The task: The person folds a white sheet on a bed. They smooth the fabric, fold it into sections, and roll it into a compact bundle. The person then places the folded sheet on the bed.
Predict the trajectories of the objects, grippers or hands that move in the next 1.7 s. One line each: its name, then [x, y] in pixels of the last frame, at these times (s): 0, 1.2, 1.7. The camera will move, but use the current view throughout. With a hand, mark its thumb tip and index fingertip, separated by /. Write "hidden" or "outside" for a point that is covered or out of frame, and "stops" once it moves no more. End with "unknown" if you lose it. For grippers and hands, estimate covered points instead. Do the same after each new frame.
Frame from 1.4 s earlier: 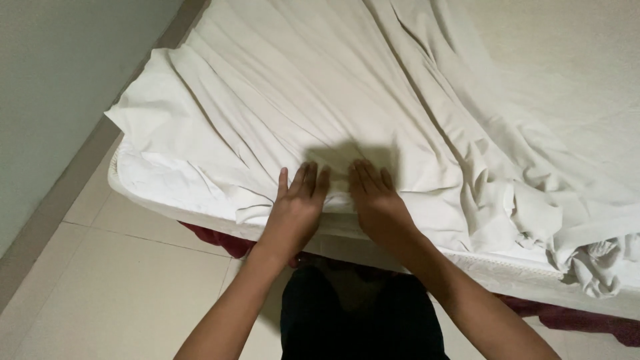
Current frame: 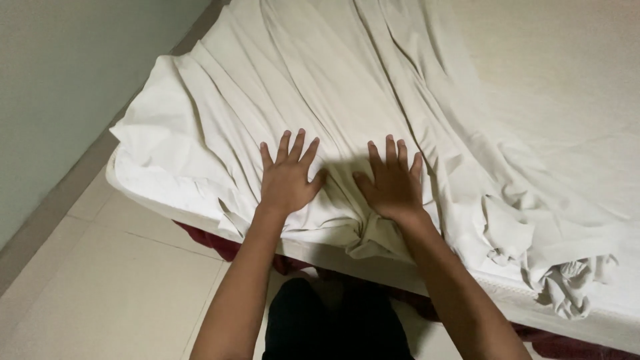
white sheet: [335, 130] [362, 142] [396, 124]
left hand: [325, 173]/[315, 139] [303, 170]/[307, 135] [331, 167]/[330, 135]
right hand: [355, 177]/[373, 143] [316, 181]/[335, 143] [380, 185]/[387, 151]

